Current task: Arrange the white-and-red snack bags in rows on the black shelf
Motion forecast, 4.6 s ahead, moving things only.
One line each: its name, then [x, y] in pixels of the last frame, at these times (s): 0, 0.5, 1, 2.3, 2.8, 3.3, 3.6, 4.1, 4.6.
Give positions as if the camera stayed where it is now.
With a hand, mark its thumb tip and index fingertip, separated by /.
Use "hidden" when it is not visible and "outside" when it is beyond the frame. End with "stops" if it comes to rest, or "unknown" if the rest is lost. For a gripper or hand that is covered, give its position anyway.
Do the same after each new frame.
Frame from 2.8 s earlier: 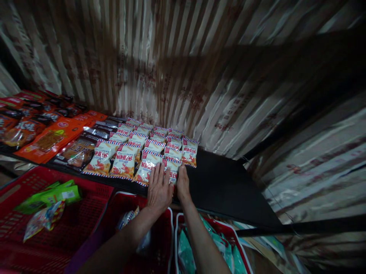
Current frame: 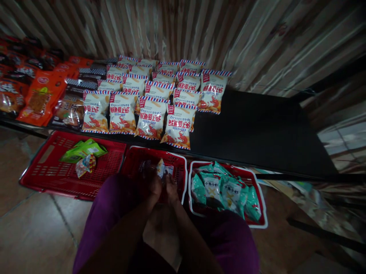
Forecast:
white-and-red snack bag: [162, 169] [180, 182] [176, 218] [188, 203] [186, 204] [184, 225] [177, 230] [180, 233] [172, 238]
left hand: [157, 176]/[157, 169] [172, 200]/[176, 189] [176, 198]/[173, 197] [166, 221]/[169, 214] [167, 207]/[168, 203] [169, 202]/[168, 205] [166, 202]/[166, 207] [161, 201]/[162, 206] [184, 218]/[184, 202]
right hand: [167, 176]/[167, 172] [184, 185]/[183, 179] [187, 221]/[181, 210] [204, 219]/[205, 223] [183, 226]/[186, 228] [166, 256]/[170, 259] outside/[168, 269] outside/[193, 273] outside/[184, 269]

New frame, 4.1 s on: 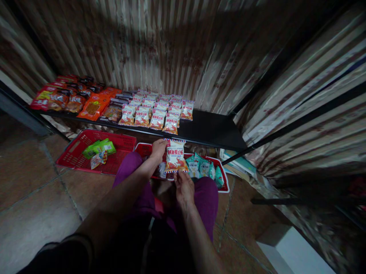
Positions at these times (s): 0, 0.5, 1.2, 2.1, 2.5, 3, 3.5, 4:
white-and-red snack bag: [176, 156] [172, 159] [172, 157] [187, 158] [185, 156] [180, 157] [182, 166] [181, 165]
left hand: [168, 142]/[169, 145] [177, 143]/[177, 144] [177, 140]/[177, 142] [181, 159]/[186, 156] [182, 159]/[181, 152] [181, 163]/[181, 155] [178, 173]/[182, 162] [177, 168]/[178, 161]
right hand: [179, 170]/[181, 171] [177, 171]/[178, 172] [188, 166]/[186, 161] [187, 158]/[190, 157] [197, 158]/[191, 154] [190, 158]/[188, 153] [193, 153]/[195, 156] [194, 153]/[194, 154]

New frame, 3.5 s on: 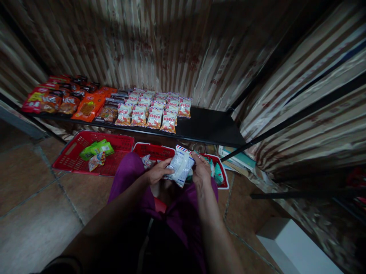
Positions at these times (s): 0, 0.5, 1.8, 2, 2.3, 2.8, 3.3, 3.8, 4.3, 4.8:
white-and-red snack bag: [181, 165] [179, 164] [176, 153] [177, 152] [179, 154] [173, 159] [172, 159] [179, 156] [183, 154] [189, 146]
left hand: [176, 173]/[180, 161] [175, 168]/[177, 160] [172, 157]/[173, 152] [171, 158]/[174, 152] [172, 157]/[171, 150] [170, 146]/[171, 149] [171, 143]/[168, 146] [175, 145]/[175, 148] [179, 160]/[176, 154] [185, 153]/[183, 147]
right hand: [192, 152]/[193, 154] [193, 151]/[192, 152] [181, 160]/[180, 154] unknown

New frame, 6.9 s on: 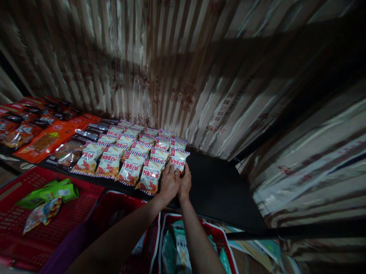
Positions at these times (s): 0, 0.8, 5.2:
white-and-red snack bag: [178, 162] [177, 162] [170, 171]
left hand: [176, 173]/[174, 164] [177, 173]/[173, 165] [113, 252]/[114, 253]
right hand: [178, 171]/[185, 163] [177, 171]/[184, 163] outside/[160, 268]

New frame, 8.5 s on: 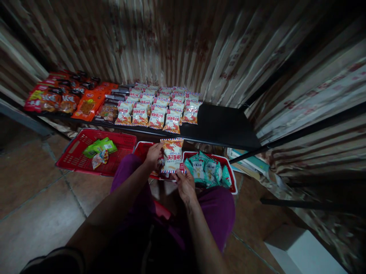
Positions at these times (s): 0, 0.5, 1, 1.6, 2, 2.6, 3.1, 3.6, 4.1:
white-and-red snack bag: [172, 156] [176, 154] [175, 155] [178, 160] [177, 158] [175, 165] [176, 166] [175, 163] [180, 160]
left hand: [166, 142]/[165, 146] [174, 157]/[171, 155] [169, 155]/[169, 151] [162, 145]/[162, 143] [172, 159]/[170, 156] [176, 166]/[174, 157] [172, 162]/[171, 162] [168, 159]/[168, 158] [176, 168]/[175, 157]

